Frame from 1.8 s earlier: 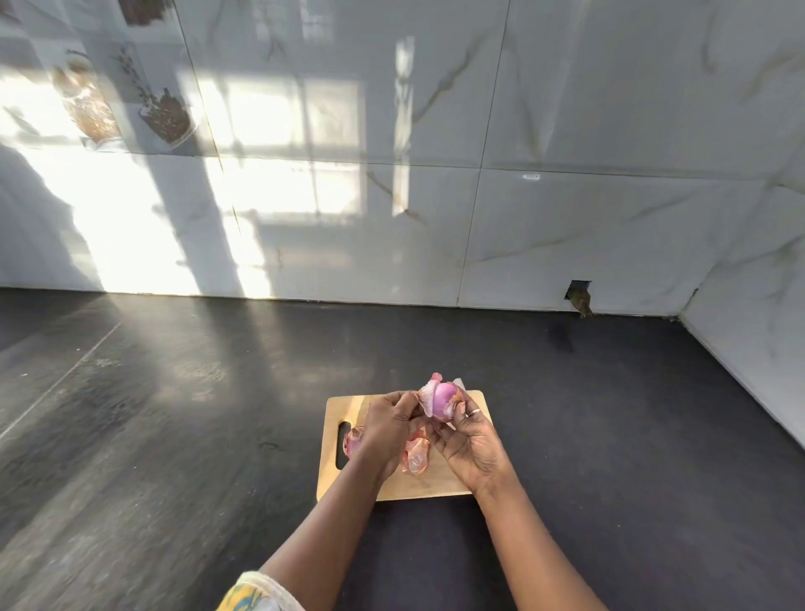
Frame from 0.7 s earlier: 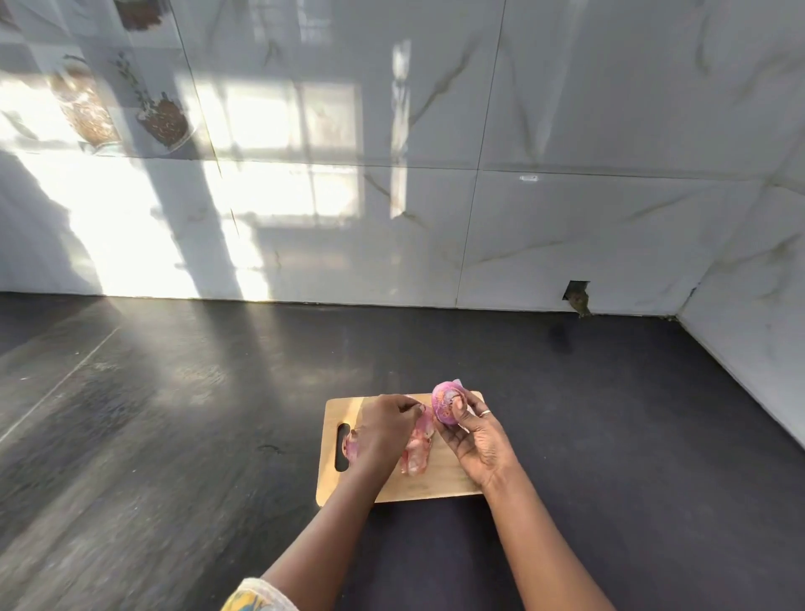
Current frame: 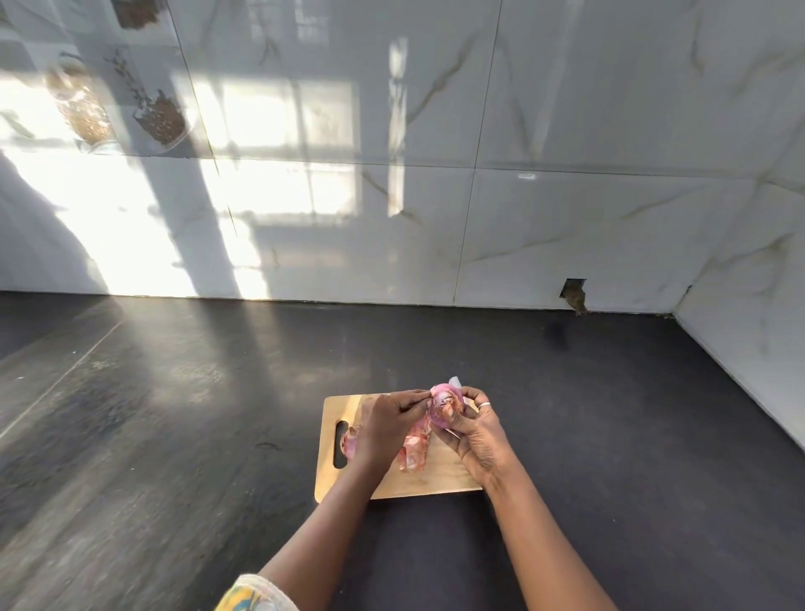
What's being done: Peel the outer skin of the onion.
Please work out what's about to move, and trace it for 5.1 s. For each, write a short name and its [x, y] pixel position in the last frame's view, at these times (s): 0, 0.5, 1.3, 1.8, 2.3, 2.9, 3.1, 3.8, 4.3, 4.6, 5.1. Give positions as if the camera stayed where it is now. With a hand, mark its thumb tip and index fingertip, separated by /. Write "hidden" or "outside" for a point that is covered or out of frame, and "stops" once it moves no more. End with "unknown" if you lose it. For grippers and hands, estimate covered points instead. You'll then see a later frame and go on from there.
left hand: [427, 403]/[428, 389] [419, 397]/[420, 390] [409, 393]/[417, 391] [409, 390]/[425, 390] [410, 395]/[416, 391] [426, 406]/[417, 400] [417, 395]/[419, 387] [416, 403]/[418, 391] [435, 408]/[435, 393] [433, 408]/[424, 397] [435, 394]/[438, 381]
right hand: [438, 410]/[453, 392] [438, 408]/[449, 390] [431, 414]/[447, 390] [452, 394]/[444, 389] [464, 393]/[455, 388] [434, 420]/[447, 385] [433, 428]/[444, 384] [437, 426]/[452, 385] [426, 431]/[448, 388] [429, 426]/[451, 386] [470, 395]/[439, 390]

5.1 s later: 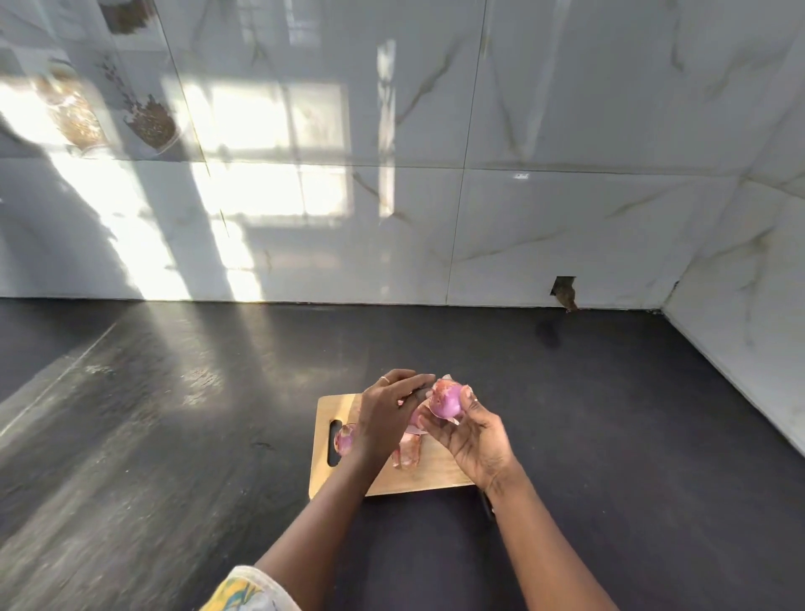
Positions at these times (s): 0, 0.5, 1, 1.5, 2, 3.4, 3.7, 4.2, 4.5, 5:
peeled purple onion: [447, 398] [458, 401] [453, 414] [454, 416] [454, 411] [442, 418] [453, 415] stops
left hand: [427, 391]/[429, 378] [438, 399]/[444, 383] [436, 405]/[445, 400] [439, 405]/[437, 415] [437, 397]/[440, 406] [426, 403]/[443, 402] [421, 394]/[429, 392] [425, 407]/[418, 401] [403, 414]/[420, 403] [440, 398]/[440, 385]
right hand: [459, 391]/[431, 387] [473, 372]/[440, 394] [456, 376]/[437, 417] [443, 378]/[437, 417] [449, 379]/[441, 407] [447, 395]/[434, 404] [460, 391]/[439, 408] [458, 392]/[439, 389] [460, 392]/[442, 391] [465, 387]/[442, 385]

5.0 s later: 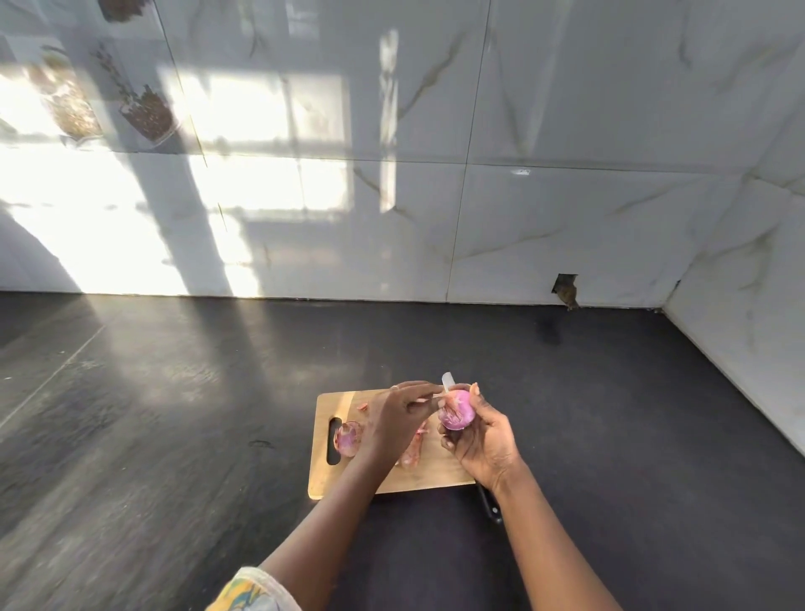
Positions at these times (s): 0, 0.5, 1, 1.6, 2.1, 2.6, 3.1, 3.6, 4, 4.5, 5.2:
peeled purple onion: [457, 409] [457, 408] [451, 409] [453, 406] [454, 409] [463, 403] [461, 401] [458, 400] [463, 398] [467, 394] [458, 393]
left hand: [442, 397]/[442, 383] [446, 417]/[449, 417] [443, 409]/[445, 404] [448, 407]/[443, 394] [435, 404]/[438, 400] [432, 394]/[423, 389] [448, 409]/[449, 399] [446, 404]/[439, 396] [451, 399]/[449, 395] [450, 398]/[460, 398] [438, 392]/[444, 400]
right hand: [467, 386]/[443, 384] [471, 379]/[440, 381] [458, 380]/[438, 390] [455, 384]/[439, 385] [457, 390]/[442, 391] [472, 385]/[449, 385] [463, 389]/[448, 379] [460, 392]/[452, 381] [464, 390]/[459, 377] [464, 392]/[462, 374] [453, 391]/[453, 373]

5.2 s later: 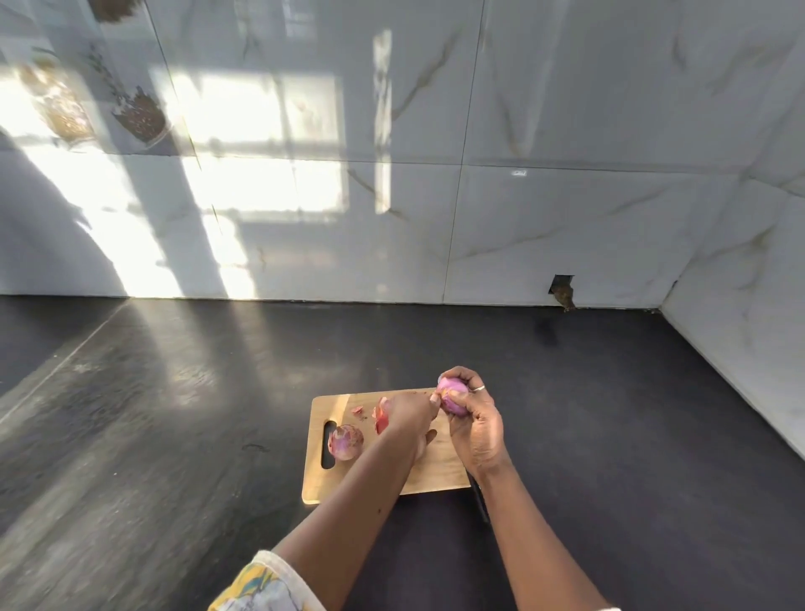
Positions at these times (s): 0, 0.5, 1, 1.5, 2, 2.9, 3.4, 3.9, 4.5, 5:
peeled purple onion: [453, 396] [459, 396] [453, 403] [451, 410] [451, 412] [453, 408] [452, 412] [451, 410] [450, 413] [454, 406]
left hand: [433, 395]/[439, 403] [439, 392]/[448, 377] [444, 403]/[443, 406] [436, 398]/[431, 414] [441, 408]/[445, 401] [439, 396]/[442, 383] [444, 401]/[440, 412] [444, 404]/[437, 414] [441, 402]/[434, 415] [449, 395]/[444, 376]
right hand: [448, 394]/[448, 375] [472, 376]/[453, 378] [462, 370]/[436, 394] [447, 382]/[442, 401] [451, 388]/[436, 405] [454, 389]/[440, 396] [454, 396]/[439, 397] [453, 393]/[436, 396] [452, 394]/[440, 397] [458, 390]/[441, 389]

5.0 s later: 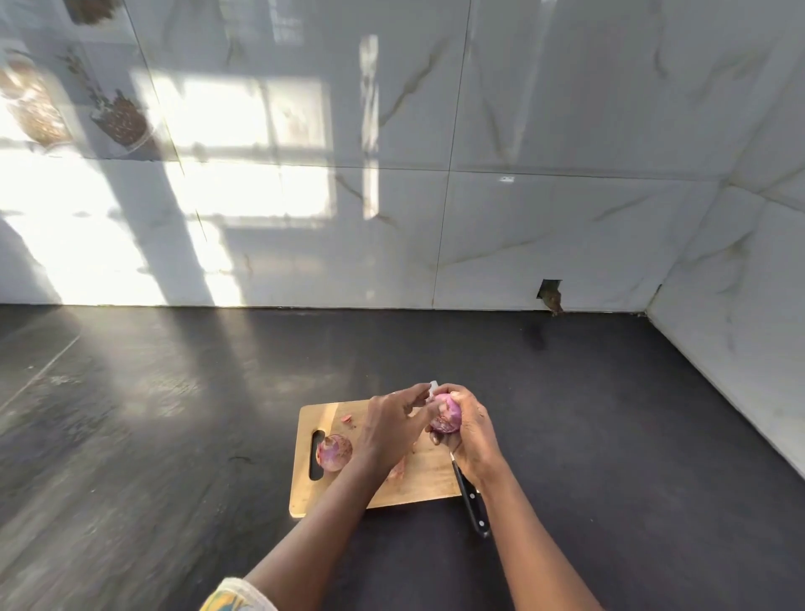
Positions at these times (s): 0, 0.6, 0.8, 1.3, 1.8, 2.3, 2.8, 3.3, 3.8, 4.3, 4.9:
left hand: [438, 402]/[434, 383] [423, 405]/[430, 397] [421, 410]/[431, 401] [417, 386]/[420, 379] [408, 419]/[418, 390] [443, 420]/[446, 403] [414, 423]/[432, 416] [412, 411]/[420, 406] [430, 419]/[435, 407] [402, 399]/[411, 393] [438, 424]/[426, 384]

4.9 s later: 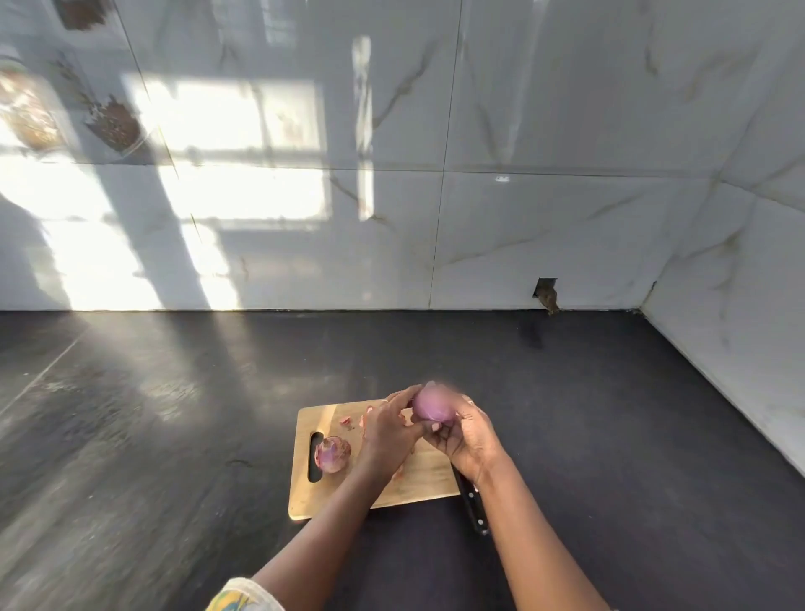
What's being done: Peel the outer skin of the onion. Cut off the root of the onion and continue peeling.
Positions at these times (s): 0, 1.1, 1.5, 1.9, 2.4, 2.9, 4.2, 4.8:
peeled purple onion: [435, 403] [434, 391] [423, 421] [425, 428] [426, 430] [426, 430] [436, 405] [438, 408]
unpeeled red onion: [332, 454] [332, 454] [332, 454] [332, 454] [332, 453] [335, 447] [335, 435] [326, 432]
black-handled knife: [454, 461] [454, 461] [454, 461] [454, 461] [454, 461] [456, 455] [448, 398] [371, 448]
left hand: [436, 424]/[423, 384] [391, 392]/[394, 371] [377, 395]/[374, 379] [335, 390]/[340, 390] [353, 458]/[330, 414] [357, 453]/[327, 433] [352, 443]/[333, 412] [346, 438]/[328, 416]
right hand: [433, 389]/[432, 394] [423, 390]/[436, 373] [414, 436]/[411, 407] [415, 440]/[421, 408] [440, 397]/[443, 398] [452, 474]/[462, 455] [430, 406]/[446, 395] [381, 460]/[380, 446]

